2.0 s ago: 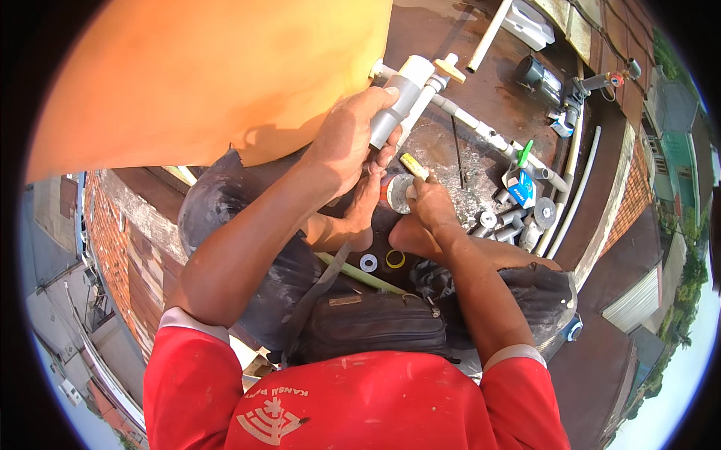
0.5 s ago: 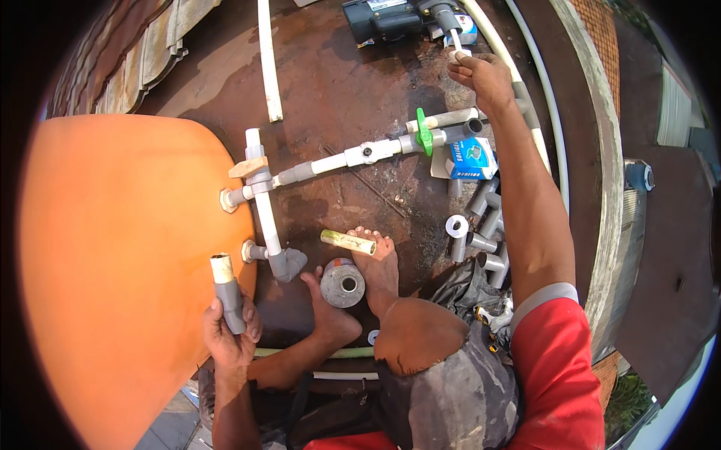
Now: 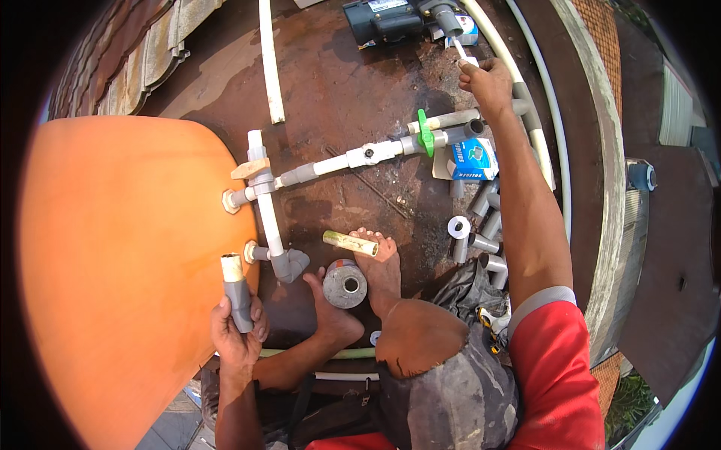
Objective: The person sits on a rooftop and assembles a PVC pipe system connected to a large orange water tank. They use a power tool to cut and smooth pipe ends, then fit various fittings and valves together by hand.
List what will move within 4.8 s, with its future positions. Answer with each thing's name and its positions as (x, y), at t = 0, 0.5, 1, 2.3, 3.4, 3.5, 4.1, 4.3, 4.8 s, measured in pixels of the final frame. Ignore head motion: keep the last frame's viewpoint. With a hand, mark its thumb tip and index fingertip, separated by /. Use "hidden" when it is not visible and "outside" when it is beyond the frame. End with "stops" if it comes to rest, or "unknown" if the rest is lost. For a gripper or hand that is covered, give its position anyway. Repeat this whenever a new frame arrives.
grey PVC reducer with white pipe stub: (238, 294) (241, 292) (246, 290) (297, 218) (460, 39) (463, 43) (459, 41) stops
white glue cap with applicator: (469, 63) (469, 58) (464, 58) (353, 284) stops
left hand: (219, 294)/(249, 290) (223, 293)/(253, 290) (227, 293)/(258, 288) (303, 219)/(316, 203) (366, 83)/(351, 65) (378, 64)/(366, 37) (426, 30)/outside stops
right hand: (460, 62)/(472, 64) (459, 61)/(482, 60) (466, 55)/(459, 57) (355, 263)/(352, 242) (474, 55)/(474, 63) (477, 56)/(470, 63) (456, 51)/(470, 63) (468, 42)/(456, 56) (438, 55)/(463, 64)

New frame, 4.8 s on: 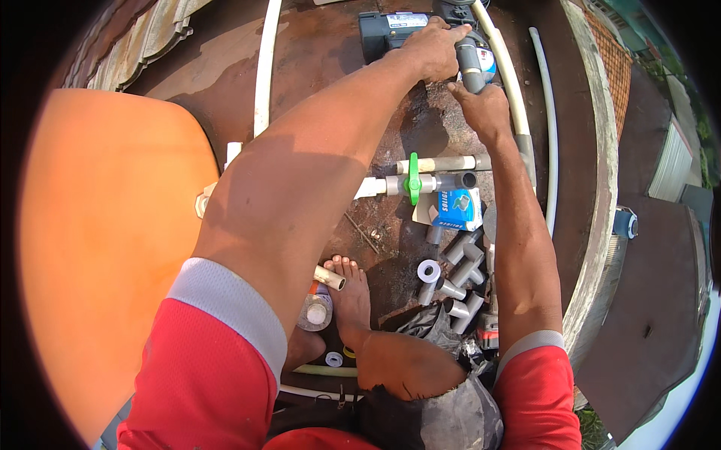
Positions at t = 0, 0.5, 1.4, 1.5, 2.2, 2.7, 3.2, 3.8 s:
grey PVC reducer with white pipe stub: (473, 79) (466, 74) (468, 68) (468, 68) (469, 66) (469, 83) (484, 90) (484, 90)
left hand: (445, 62)/(469, 27) (435, 66)/(462, 27) (433, 62)/(467, 24) (435, 62)/(467, 23) (319, 115)/(342, 53) (282, 223)/(293, 143) (244, 327)/(239, 273) (272, 352)/(274, 325)
right hand: (447, 88)/(471, 101) (445, 87)/(468, 94) (450, 90)/(458, 93) (452, 92)/(458, 92) (443, 79)/(470, 90) (490, 66)/(456, 81) (518, 125)/(514, 139) (455, 289)/(463, 282)

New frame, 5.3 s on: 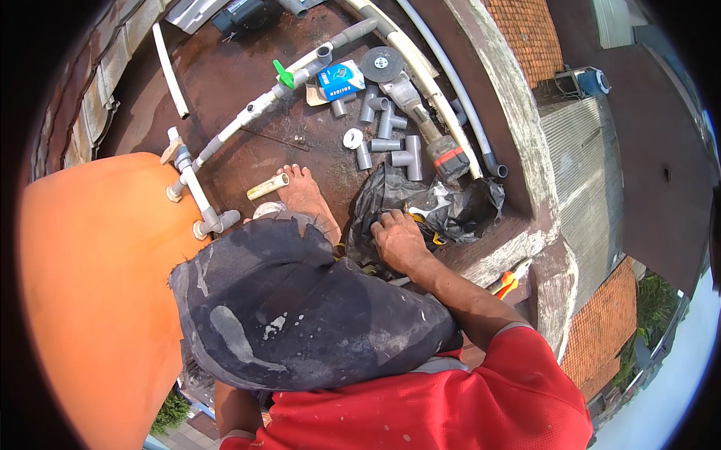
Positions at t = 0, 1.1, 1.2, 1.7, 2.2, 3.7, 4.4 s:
long white PVC pipe: (449, 71) (449, 71) (449, 71) (449, 71) (449, 71) (421, 47) (370, 36)
grey PVC elbow with white pipe stub: (496, 168) (496, 168) (496, 168) (496, 168) (496, 168) (471, 181) (388, 201)
small black plastic bag: (479, 205) (498, 232) (496, 237) (404, 197) (329, 184) (341, 162) (341, 162)
left hand: (242, 281)/(247, 283) (444, 226)/(446, 206) (454, 259)/(459, 244) (366, 160)/(408, 150) (290, 181)/(319, 143) (313, 150)/(321, 138) (390, 122)/(391, 112)
right hand: (379, 242)/(378, 228) (476, 278)/(465, 260) (472, 287)/(461, 268) (439, 283)/(434, 271) (399, 210)/(396, 197) (500, 170)/(478, 176) (404, 186)/(381, 195)

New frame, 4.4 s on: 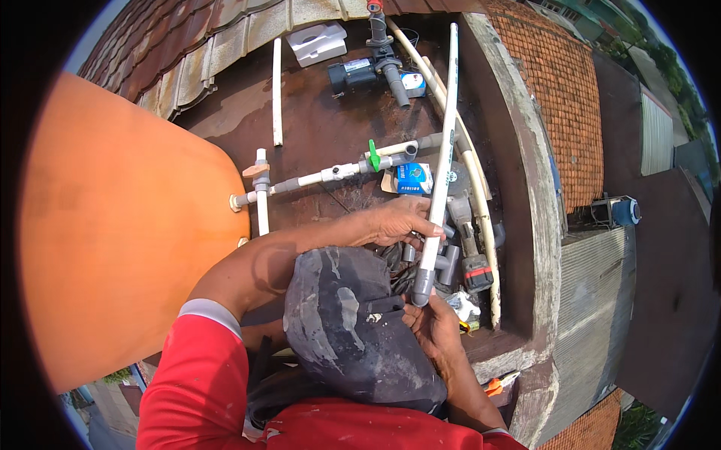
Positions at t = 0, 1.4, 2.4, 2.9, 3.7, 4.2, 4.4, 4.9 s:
long white PVC pipe: (447, 146) (402, 61) (404, 67) (399, 55) outside (333, 76) (306, 110) (353, 101)
grey PVC elbow with white pipe stub: (421, 292) (427, 137) (417, 150) (374, 162) (236, 216) (226, 237) (230, 264) (261, 236)
left hand: (444, 231)/(446, 222) (418, 108)/(418, 106) (422, 116)/(420, 117) (382, 144)/(379, 152) (263, 226)/(258, 207) (251, 242)/(257, 229) (213, 224)/(248, 240) (260, 199)/(280, 222)
right hand: (436, 284)/(415, 285) (416, 136)/(422, 133) (405, 151)/(410, 144) (373, 182)/(384, 151) (269, 178)/(244, 127) (336, 54)/(325, 43) (468, 96)/(475, 57) (459, 232)/(467, 230)

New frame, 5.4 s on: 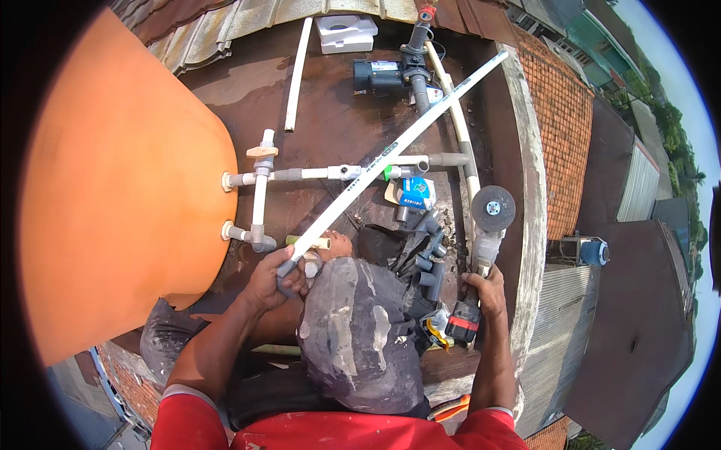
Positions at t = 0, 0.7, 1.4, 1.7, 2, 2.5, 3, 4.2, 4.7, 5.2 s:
long white PVC pipe: (397, 148) (328, 202) (325, 182) (325, 182) (326, 182) (327, 182) (326, 181) (332, 178) stops
grey PVC elbow with white pipe stub: (283, 273) (258, 263) (232, 245) (232, 245) (234, 245) (235, 245) (235, 244) (240, 241) stops
cordless angle grinder: (484, 253) (369, 267) (298, 263) (297, 266) (299, 267) (299, 267) (301, 265) (307, 258) stops
left hand: (289, 241)/(301, 262) (263, 238)/(270, 250) (227, 229)/(237, 239) (228, 229)/(237, 238) (229, 230)/(238, 238) (230, 229)/(239, 238) (230, 230)/(240, 238) (234, 229)/(243, 237) stops
right hand: (468, 274)/(472, 266) (381, 322)/(405, 272) (306, 304)/(320, 270) (298, 307)/(324, 278) (297, 305)/(324, 278) (296, 302)/(326, 280) (298, 301)/(328, 279) (310, 301)/(332, 278) (308, 299)/(335, 276) (304, 296)/(335, 278)

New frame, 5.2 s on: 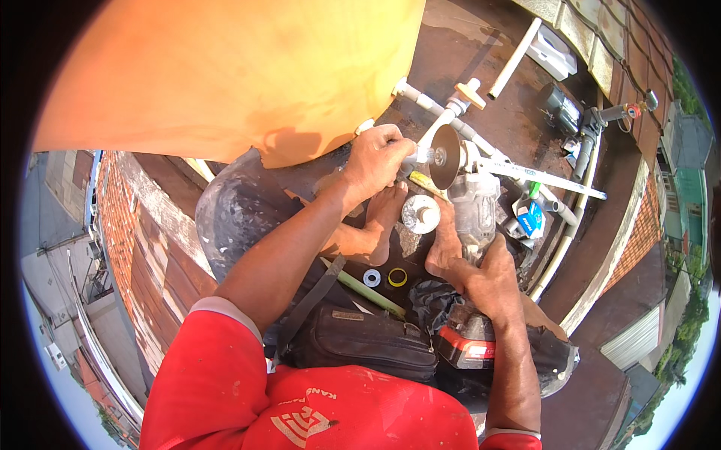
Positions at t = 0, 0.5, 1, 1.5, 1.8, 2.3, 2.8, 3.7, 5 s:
long white PVC pipe: (518, 172) (532, 203) stops
grey PVC elbow with white pipe stub: (406, 161) (387, 151) (392, 157) (401, 162) (425, 177) (433, 176) (495, 179) (518, 187) (389, 122)
cordless angle grinder: (475, 223) (534, 226) (635, 347) (517, 287) (518, 280) (513, 274) (527, 280) (527, 337) (527, 337)
left hand: (411, 145)/(406, 156) (394, 131)/(401, 139) (406, 140)/(415, 143) (420, 167)/(419, 155) (442, 181)/(440, 173) (451, 184)/(447, 175) (508, 198)/(499, 188) (521, 203)/(521, 193) (382, 135)/(396, 109)
right hand: (453, 253)/(482, 254) (511, 272)/(519, 243) (621, 372)/(619, 344) (507, 292)/(505, 292) (508, 289)/(506, 288) (504, 289)/(504, 283) (534, 276)/(535, 278) (552, 238)/(566, 223) (418, 211)/(428, 207)

